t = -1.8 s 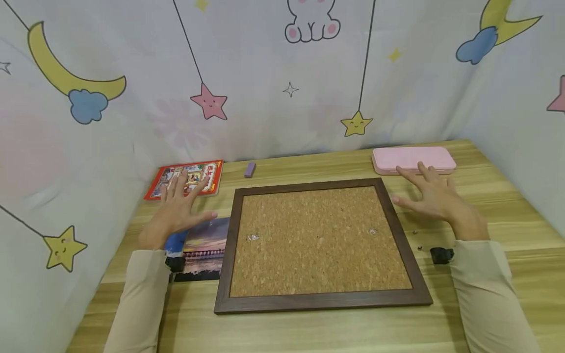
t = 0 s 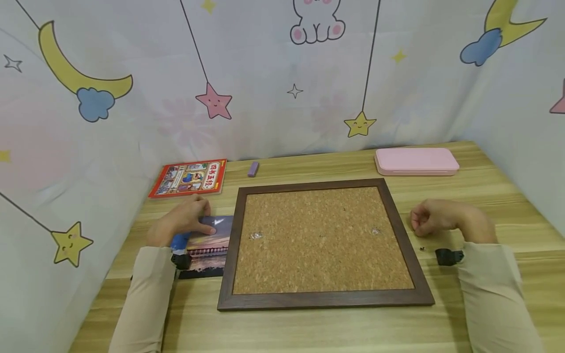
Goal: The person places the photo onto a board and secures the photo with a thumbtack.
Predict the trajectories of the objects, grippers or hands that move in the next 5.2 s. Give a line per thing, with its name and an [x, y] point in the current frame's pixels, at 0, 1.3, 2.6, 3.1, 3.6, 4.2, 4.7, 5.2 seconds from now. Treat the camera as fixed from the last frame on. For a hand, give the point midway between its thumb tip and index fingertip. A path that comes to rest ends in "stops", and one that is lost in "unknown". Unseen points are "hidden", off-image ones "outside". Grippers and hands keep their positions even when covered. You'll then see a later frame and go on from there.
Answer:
sunset pier photo: [207, 248] [194, 251] [235, 234] [259, 236] [269, 239] [274, 242] stops
metal thumbtack: hidden [401, 216] [366, 199] [343, 198] [319, 197] [294, 206] [278, 213] [273, 216]
left hand: [210, 224] [201, 219] [233, 204] [251, 210] [257, 213] [261, 217] stops
right hand: [410, 232] [393, 215] [360, 198] [337, 197] [315, 198] [289, 206] [275, 212] [270, 215]

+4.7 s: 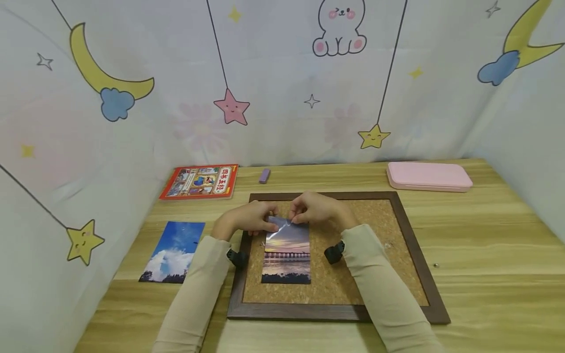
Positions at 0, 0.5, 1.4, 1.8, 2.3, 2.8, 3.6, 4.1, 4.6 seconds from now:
left hand: [275, 224] [275, 224] [275, 224] [275, 223] [276, 223] [271, 224] [260, 224] [248, 225] [234, 228]
right hand: [288, 219] [283, 222] [283, 219] [284, 220] [284, 221] [281, 223] [302, 223] [327, 224] [353, 229]

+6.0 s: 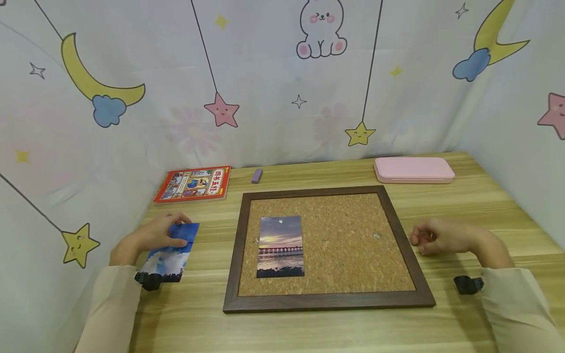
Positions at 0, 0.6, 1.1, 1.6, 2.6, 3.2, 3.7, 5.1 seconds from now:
blue sky photo: [169, 253] [171, 253] [173, 256] [173, 258] [187, 255] [222, 260] [250, 253] [298, 246]
metal thumbtack: [418, 249] [419, 250] [419, 248] [417, 243] [404, 226] [390, 219] [382, 214] [353, 213]
left hand: [187, 232] [184, 233] [182, 235] [181, 232] [193, 219] [218, 223] [233, 220] [276, 222]
right hand: [408, 246] [411, 250] [412, 248] [410, 241] [398, 226] [384, 217] [375, 215] [347, 213]

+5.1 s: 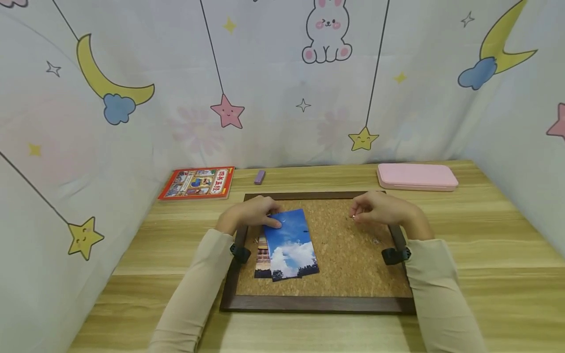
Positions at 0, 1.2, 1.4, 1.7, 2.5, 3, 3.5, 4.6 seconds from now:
blue sky photo: [291, 244] [329, 248] [332, 248] [336, 248] [342, 249] stops
metal thumbtack: [353, 217] [344, 216] [343, 216] [338, 218] [336, 223] stops
left hand: [276, 223] [317, 223] [321, 223] [324, 221] stops
right hand: [347, 217] [338, 215] [336, 216] [332, 218] stops

